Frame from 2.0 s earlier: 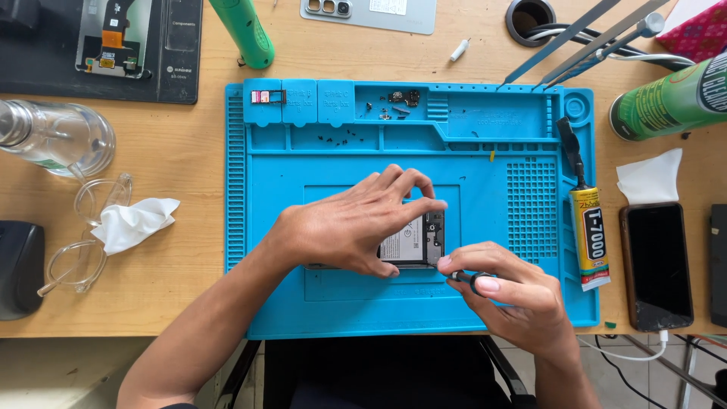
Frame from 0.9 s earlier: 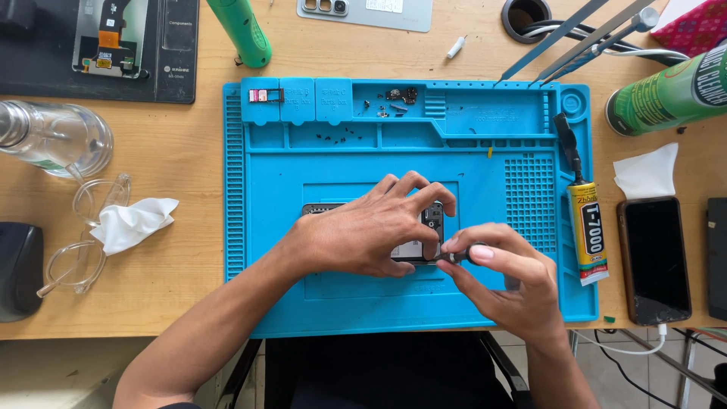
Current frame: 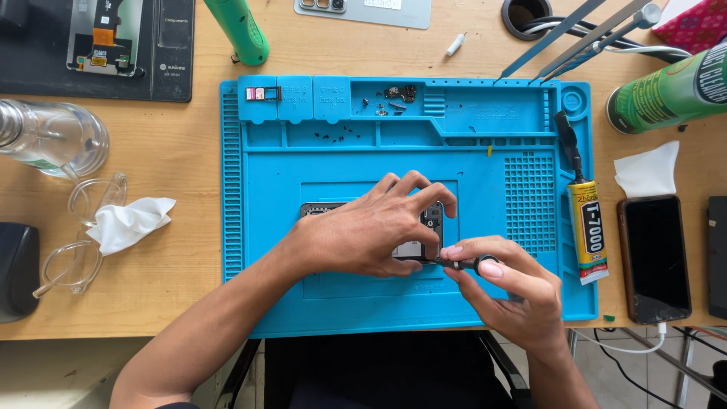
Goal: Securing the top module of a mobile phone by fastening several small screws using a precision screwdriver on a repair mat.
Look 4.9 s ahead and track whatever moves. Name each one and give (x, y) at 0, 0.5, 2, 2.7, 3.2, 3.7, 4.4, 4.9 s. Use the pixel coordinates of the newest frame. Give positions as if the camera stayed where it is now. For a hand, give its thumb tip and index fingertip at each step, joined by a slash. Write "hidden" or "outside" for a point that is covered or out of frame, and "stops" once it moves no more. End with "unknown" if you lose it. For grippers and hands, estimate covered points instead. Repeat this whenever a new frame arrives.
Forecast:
precision screwdriver with black cap: (461, 264) (457, 266) (446, 270) (442, 264) (444, 266) (467, 272) (450, 265) hidden
left hand: (429, 272)/(420, 267) (427, 271)/(424, 266) (423, 271)/(426, 265) (424, 275)/(417, 266) (423, 276)/(416, 268) (420, 271)/(433, 235) (421, 279)/(433, 240) (413, 273)/(436, 262)
right hand: (448, 278)/(482, 263) (447, 286)/(478, 270) (447, 280)/(456, 273) (428, 277)/(448, 262) (425, 286)/(449, 269) (449, 289)/(485, 264) (426, 276)/(469, 272) (493, 271)/(438, 253)

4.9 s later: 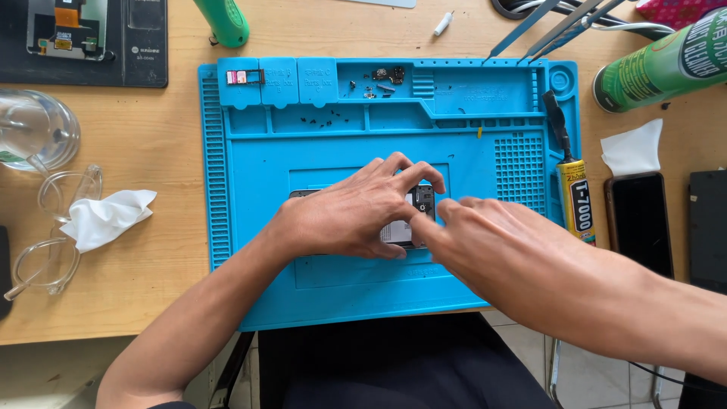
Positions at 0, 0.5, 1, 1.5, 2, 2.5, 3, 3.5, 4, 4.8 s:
precision screwdriver with black cap: hidden hidden hidden hidden hidden (452, 215) (493, 204) (527, 145) (529, 160) (472, 182)
left hand: (408, 257)/(430, 245) (415, 260)/(416, 246) (413, 264)/(421, 251) (414, 260)/(428, 250) (411, 257)/(436, 245) (428, 237)/(444, 217) (420, 215)/(462, 202) (418, 194)/(439, 177) (436, 208)/(452, 179) (410, 186)/(418, 174)
right hand: (488, 251)/(432, 236) (465, 253)/(443, 267) (460, 253)/(444, 266) (467, 264)/(445, 269) (494, 249)/(455, 264) (463, 234)/(465, 229) (482, 223)/(479, 213) (515, 168)/(560, 110) (545, 152)/(590, 105) (448, 184)/(479, 154)

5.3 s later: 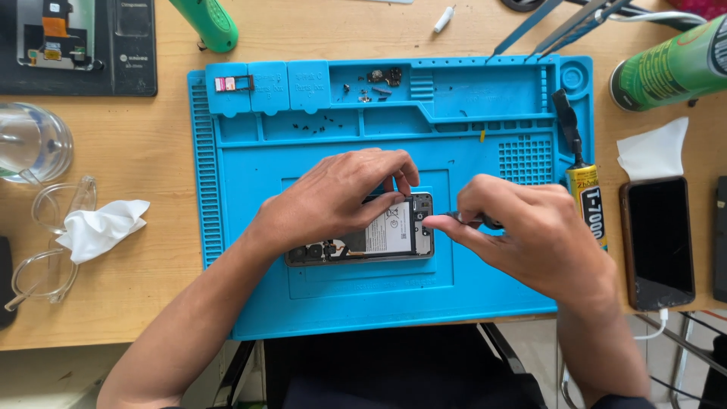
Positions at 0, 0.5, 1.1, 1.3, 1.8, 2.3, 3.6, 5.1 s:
precision screwdriver with black cap: (463, 218) (462, 213) (447, 222) (444, 219) (441, 222) (437, 224) (469, 221) (530, 216)
left hand: (407, 197)/(409, 189) (404, 202)/(407, 190) (404, 199)/(407, 193) (403, 201)/(406, 193) (403, 201)/(407, 195) (402, 202)/(405, 196) (418, 219)/(447, 209) (382, 164)/(388, 155)
right hand: (433, 228)/(475, 221) (437, 234)/(474, 209) (470, 217)/(471, 239) (441, 232)/(507, 245) (517, 222)/(426, 220) (422, 250)/(491, 242) (449, 235)/(464, 217) (532, 200)/(598, 184)

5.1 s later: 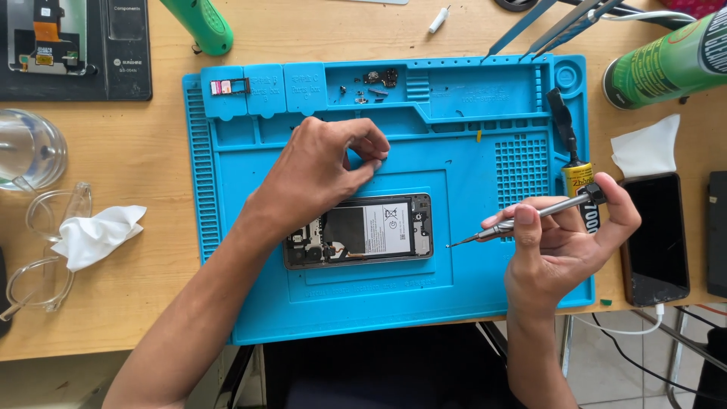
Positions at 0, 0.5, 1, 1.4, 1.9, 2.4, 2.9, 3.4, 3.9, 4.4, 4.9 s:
precision screwdriver with black cap: (528, 216) (539, 222) (535, 223) (532, 225) (528, 227) (510, 217) (488, 212) (487, 212) (474, 238) (468, 239) (466, 241)
left hand: (380, 166)/(386, 157) (443, 259)/(463, 228) (442, 245)/(465, 213) (440, 246)/(464, 214) (439, 245)/(458, 216) (451, 259)/(462, 235) (448, 223)/(462, 213) (445, 237)/(464, 211) (420, 248)/(445, 235) stops
right hand: (530, 200)/(594, 184) (548, 210)/(620, 195) (541, 213)/(615, 201) (530, 217)/(609, 203) (522, 224)/(607, 208) (494, 223)/(569, 191) (485, 202)/(540, 161) (484, 202)/(537, 162) (451, 241)/(522, 229) (446, 249)/(510, 235) (441, 252)/(504, 241)

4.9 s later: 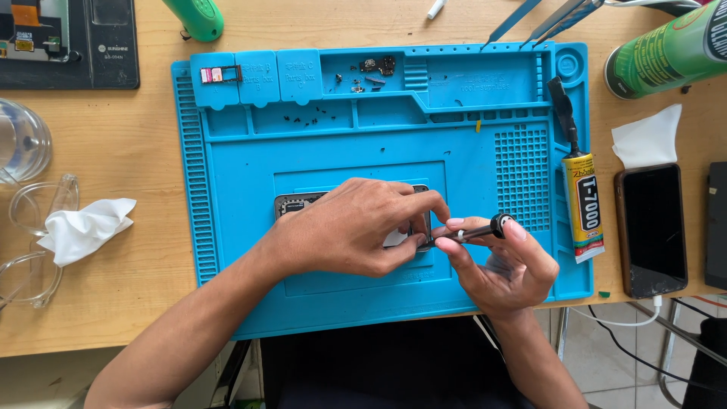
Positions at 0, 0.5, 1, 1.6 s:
precision screwdriver with black cap: (467, 234) (463, 243) (459, 251) (452, 264)
left hand: (416, 241)/(444, 225) (413, 247)/(437, 230) (407, 245)/(434, 233) (396, 251)/(418, 238)
right hand: (440, 245)/(505, 233) (436, 252)/(504, 248) (433, 260)/(498, 260) (423, 264)/(495, 272)

